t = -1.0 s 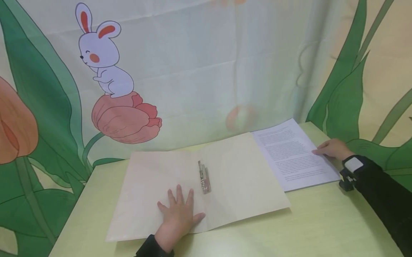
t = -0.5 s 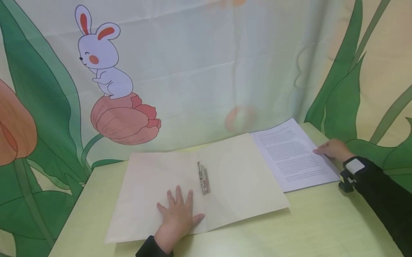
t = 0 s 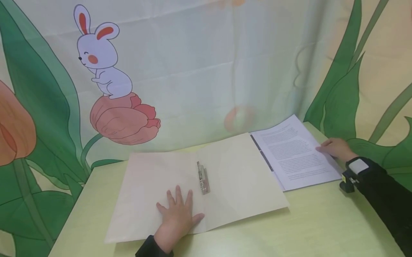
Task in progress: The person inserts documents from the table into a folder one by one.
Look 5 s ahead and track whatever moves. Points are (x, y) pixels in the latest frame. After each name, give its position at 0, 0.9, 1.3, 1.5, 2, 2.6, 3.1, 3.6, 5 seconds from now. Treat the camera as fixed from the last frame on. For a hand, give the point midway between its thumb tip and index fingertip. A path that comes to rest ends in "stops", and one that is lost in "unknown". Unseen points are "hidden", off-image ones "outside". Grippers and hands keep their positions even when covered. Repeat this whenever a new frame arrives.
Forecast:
white document with dense printed text: (294, 152) (296, 151) (298, 152) (299, 152) (299, 149) (300, 146) (297, 146) (291, 146) (276, 151)
right hand: (317, 147) (318, 142) (320, 143) (320, 143) (322, 143) (322, 142) (320, 141) (314, 140) (297, 144)

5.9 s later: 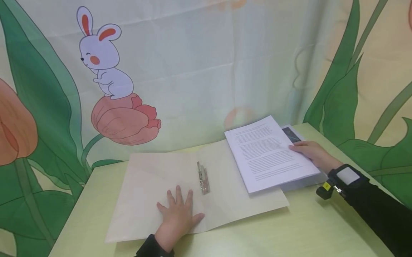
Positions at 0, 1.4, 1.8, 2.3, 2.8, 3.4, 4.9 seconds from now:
white document with dense printed text: (267, 153) (252, 161) (248, 162) (245, 166) (241, 168) (239, 170) (236, 177)
right hand: (289, 145) (272, 150) (268, 151) (264, 155) (261, 158) (259, 159) (258, 166)

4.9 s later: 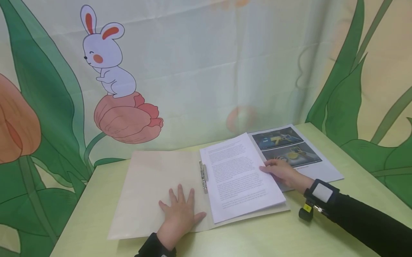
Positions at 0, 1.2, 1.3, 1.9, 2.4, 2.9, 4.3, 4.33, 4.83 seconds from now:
right hand: (260, 165) (261, 168) (262, 168) (268, 170) (275, 169) (284, 164) (311, 157) (312, 157) (317, 156)

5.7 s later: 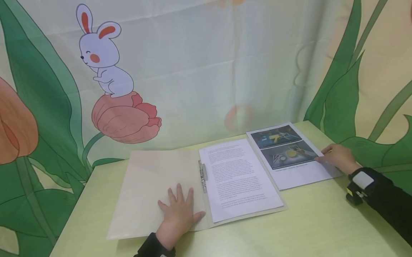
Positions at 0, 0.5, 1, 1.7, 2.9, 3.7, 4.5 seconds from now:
white document with two color photos: (290, 153) (291, 153) (292, 152) (293, 151) (296, 150) (297, 148) (292, 149)
right hand: (317, 155) (317, 158) (319, 157) (320, 153) (327, 151) (329, 150) (323, 151)

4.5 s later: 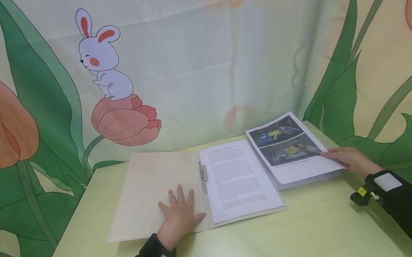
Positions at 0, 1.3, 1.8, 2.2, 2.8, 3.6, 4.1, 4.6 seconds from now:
white document with two color photos: (291, 148) (278, 151) (269, 153) (265, 155) (258, 158) (250, 160) (246, 162) (243, 164)
right hand: (322, 150) (308, 153) (299, 154) (294, 155) (286, 158) (277, 158) (273, 159) (269, 162)

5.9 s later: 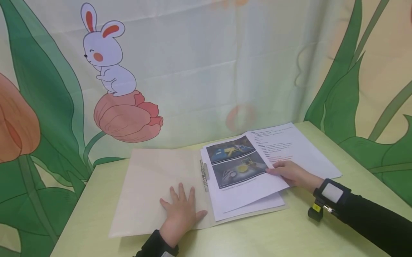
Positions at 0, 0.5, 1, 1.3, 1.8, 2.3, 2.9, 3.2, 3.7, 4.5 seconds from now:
right hand: (266, 170) (264, 174) (262, 176) (262, 177) (267, 177) (278, 167) (301, 156) (309, 155) (316, 154) (318, 156)

